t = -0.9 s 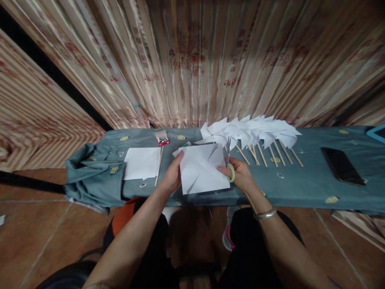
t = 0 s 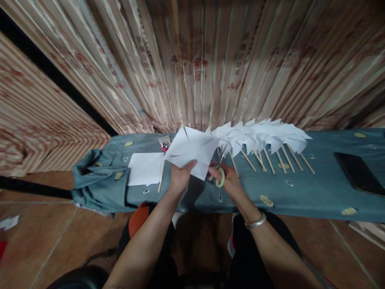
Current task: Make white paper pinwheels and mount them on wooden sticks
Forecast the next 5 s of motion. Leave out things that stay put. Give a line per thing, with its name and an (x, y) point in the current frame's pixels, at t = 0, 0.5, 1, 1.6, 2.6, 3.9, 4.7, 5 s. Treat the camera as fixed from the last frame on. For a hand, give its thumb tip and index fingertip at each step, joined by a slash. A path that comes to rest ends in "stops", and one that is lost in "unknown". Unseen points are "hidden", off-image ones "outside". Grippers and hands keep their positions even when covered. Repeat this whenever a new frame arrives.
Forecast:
white paper square with diagonal cuts: (192, 151) (184, 147) (186, 148) (186, 147) (184, 148) (191, 152) (193, 155) (194, 156)
scissors with light green handles: (219, 168) (204, 191) (203, 189) (203, 188) (204, 187) (205, 182) stops
left hand: (198, 159)/(190, 153) (191, 156)/(181, 148) (191, 157)/(186, 153) (191, 157)/(187, 154) (188, 156)/(181, 148) (193, 162)/(190, 158) (195, 165)/(192, 162) (197, 166)/(194, 164)
right hand: (207, 169)/(208, 168) (196, 197)/(196, 199) (195, 194)/(196, 198) (195, 193)/(196, 197) (194, 195)/(197, 197) (195, 190)/(199, 192) stops

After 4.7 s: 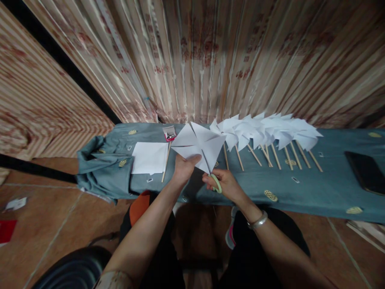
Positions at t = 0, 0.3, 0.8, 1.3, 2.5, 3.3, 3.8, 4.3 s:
white paper square with diagonal cuts: (199, 145) (200, 147) (199, 146) (191, 146) (201, 161) stops
scissors with light green handles: (211, 174) (212, 175) (212, 174) (212, 179) (260, 171) (256, 171) (256, 173) (256, 175)
left hand: (201, 155)/(198, 152) (202, 157)/(199, 155) (202, 157)/(198, 153) (197, 153)/(192, 147) (199, 175)/(195, 163) (185, 190)/(190, 188) (170, 193)/(175, 191) (168, 183)/(173, 181)
right hand: (201, 178)/(204, 182) (201, 178)/(205, 182) (201, 179)/(206, 182) (205, 190)/(209, 186) (256, 178)/(263, 175) (252, 175)/(262, 172) unknown

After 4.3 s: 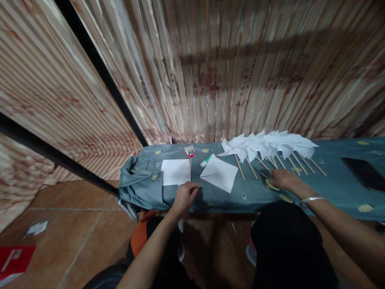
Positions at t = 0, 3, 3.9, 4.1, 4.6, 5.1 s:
small silver thumbtack: hidden hidden (219, 168) (231, 164) (236, 166) (214, 171)
right hand: (268, 184)/(272, 180) (265, 183)/(263, 182) (221, 166)/(221, 166) (231, 162)/(232, 163) (237, 165)/(237, 165) (214, 169)/(214, 170)

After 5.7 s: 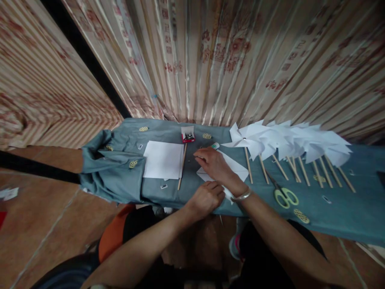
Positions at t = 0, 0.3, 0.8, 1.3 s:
green and white glue stick: (212, 148) (206, 151) (210, 164) (231, 174)
left hand: (223, 198)/(223, 197) (224, 198)/(222, 199) (209, 170)/(210, 155) (223, 179)/(222, 179)
right hand: (197, 158)/(193, 158) (212, 150)/(206, 147) (210, 168)/(206, 162) (230, 177)/(225, 174)

